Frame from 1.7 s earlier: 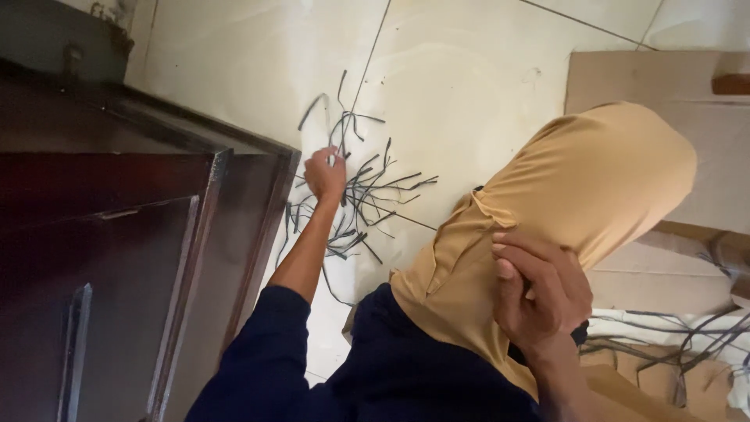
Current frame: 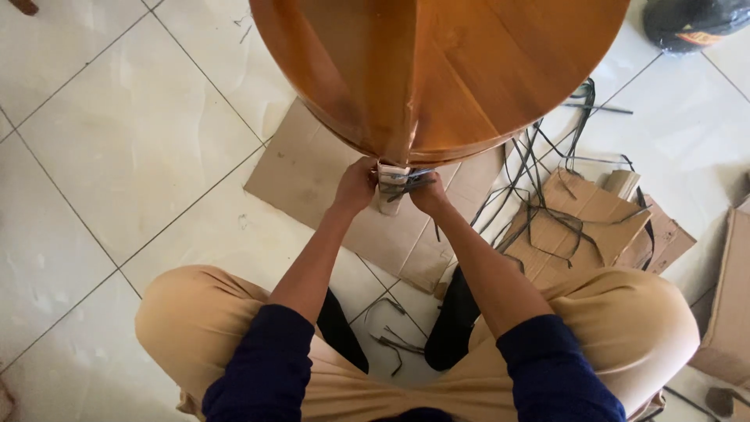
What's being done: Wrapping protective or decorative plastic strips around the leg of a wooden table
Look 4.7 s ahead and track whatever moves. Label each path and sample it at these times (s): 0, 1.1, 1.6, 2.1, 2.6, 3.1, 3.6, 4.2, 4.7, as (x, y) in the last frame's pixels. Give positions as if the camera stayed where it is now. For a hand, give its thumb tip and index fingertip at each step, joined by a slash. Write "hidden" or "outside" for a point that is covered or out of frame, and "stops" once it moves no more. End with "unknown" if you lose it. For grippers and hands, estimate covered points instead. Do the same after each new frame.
dark plastic tie strip: (394, 181) (382, 207) (388, 209) (387, 208) (391, 204) (388, 202) (389, 203) (391, 206) (392, 199)
left hand: (373, 175)/(380, 169) (385, 203)/(382, 200) (390, 204)/(387, 203) (390, 203)/(389, 206) (392, 202)/(392, 203) (386, 200)/(386, 211) (388, 203)/(387, 212) (384, 211)/(381, 210) (376, 203)/(373, 207)
right hand: (412, 181)/(406, 184) (381, 219)/(373, 222) (400, 210)/(389, 220) (406, 218)/(396, 231) (405, 196)/(399, 205) (404, 204)/(398, 204) (395, 201)/(391, 202) (404, 203)/(405, 203) (426, 183)/(428, 186)

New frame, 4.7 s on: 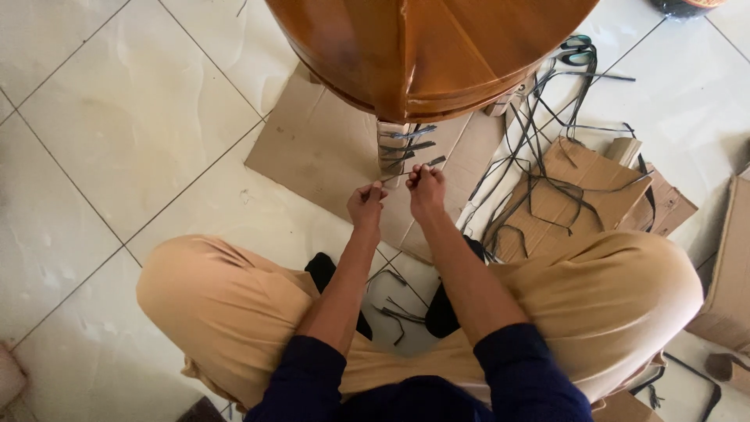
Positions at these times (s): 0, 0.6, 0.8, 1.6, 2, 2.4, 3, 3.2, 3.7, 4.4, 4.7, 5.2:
dark plastic tie strip: (394, 178) (395, 171) (397, 164) (397, 161) (397, 165) (396, 170) stops
left hand: (378, 184)/(375, 189) (376, 186)/(370, 189) (385, 171)/(382, 169) (393, 168)/(390, 170) (395, 170)/(389, 170) (395, 168)/(389, 171) (394, 171)/(389, 175) (395, 170)/(390, 174) (397, 172)/(389, 172) (392, 174)/(386, 172) (388, 177)/(387, 174) (383, 173)/(381, 173)
right hand: (428, 165)/(430, 167) (420, 138)/(420, 135) (419, 134)/(419, 132) (407, 164)/(408, 153) (404, 164)/(405, 170) (399, 181)/(392, 182) (401, 177)/(398, 182) (401, 174)/(398, 177) (400, 172)/(399, 171) (400, 168)/(402, 164) (399, 170)/(400, 165) (406, 167)/(405, 169)

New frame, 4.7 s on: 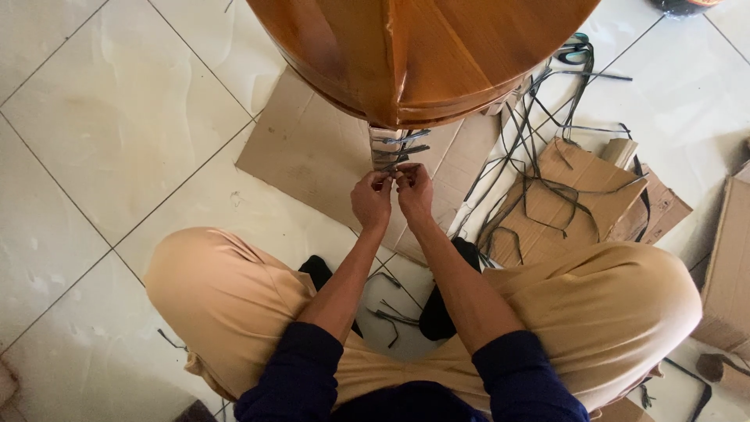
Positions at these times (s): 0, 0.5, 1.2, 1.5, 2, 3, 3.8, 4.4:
dark plastic tie strip: hidden hidden hidden hidden (178, 364) (136, 401) (305, 261) (448, 189)
left hand: (388, 181)/(387, 178) (383, 177)/(381, 176) (382, 183)/(376, 186) (344, 256)/(338, 240) (238, 400)/(232, 395) (155, 403)/(150, 398) (319, 303)/(306, 297) (370, 177)/(371, 165)
right hand: (399, 174)/(400, 169) (406, 171)/(405, 172) (411, 190)/(408, 198) (371, 195)/(364, 198) (189, 411)/(199, 399) (168, 421)/(177, 405) (315, 271)/(298, 274) (438, 198)/(433, 195)

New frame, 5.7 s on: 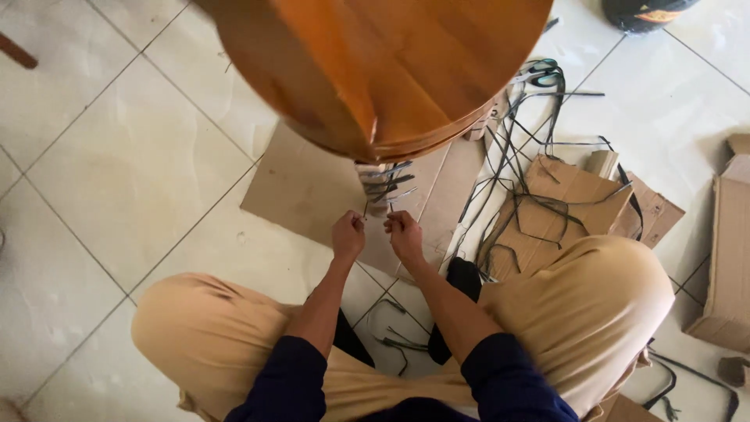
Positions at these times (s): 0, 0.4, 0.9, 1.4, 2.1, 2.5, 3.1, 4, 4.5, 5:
dark plastic tie strip: (380, 205) (367, 212) (370, 215) (373, 222) (376, 219) (380, 216) (382, 220) (388, 208) stops
left hand: (361, 223)/(362, 224) (356, 227)/(357, 230) (366, 245)/(371, 238) (380, 245)/(378, 240) (370, 225)/(372, 215) (376, 217)/(373, 225) (381, 221)/(380, 220) (361, 215)/(369, 211) (355, 222)/(362, 220) (380, 215)/(378, 218)
right hand: (397, 223)/(388, 217) (381, 220)/(377, 216) (377, 219)/(378, 214) (378, 229)/(372, 230) (377, 226)/(374, 226) (381, 226)/(377, 227) (381, 230)/(376, 230) (417, 200)/(405, 204) (413, 179)/(411, 179) (411, 178)/(405, 182)

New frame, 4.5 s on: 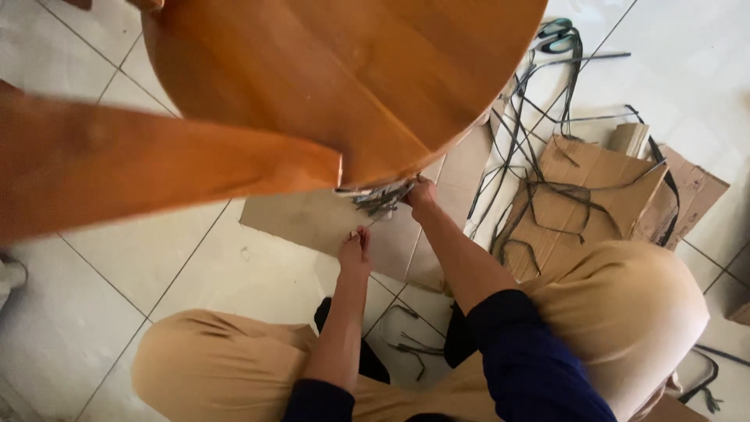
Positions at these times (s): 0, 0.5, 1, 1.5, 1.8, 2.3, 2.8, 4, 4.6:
left hand: (352, 230)/(358, 227) (375, 222)/(374, 225) (376, 219)/(377, 222) (376, 217)/(374, 217) (377, 217)/(376, 220) (375, 214)/(373, 217) (380, 215)/(372, 219) (377, 227)/(373, 223) (367, 223)/(362, 225)
right hand: (409, 176)/(407, 174) (406, 176)/(400, 181) (408, 203)/(408, 192) (385, 218)/(385, 219) (382, 225)/(379, 229) (381, 229)/(382, 234) (384, 227)/(382, 233) (379, 217)/(378, 228) (386, 216)/(384, 221)

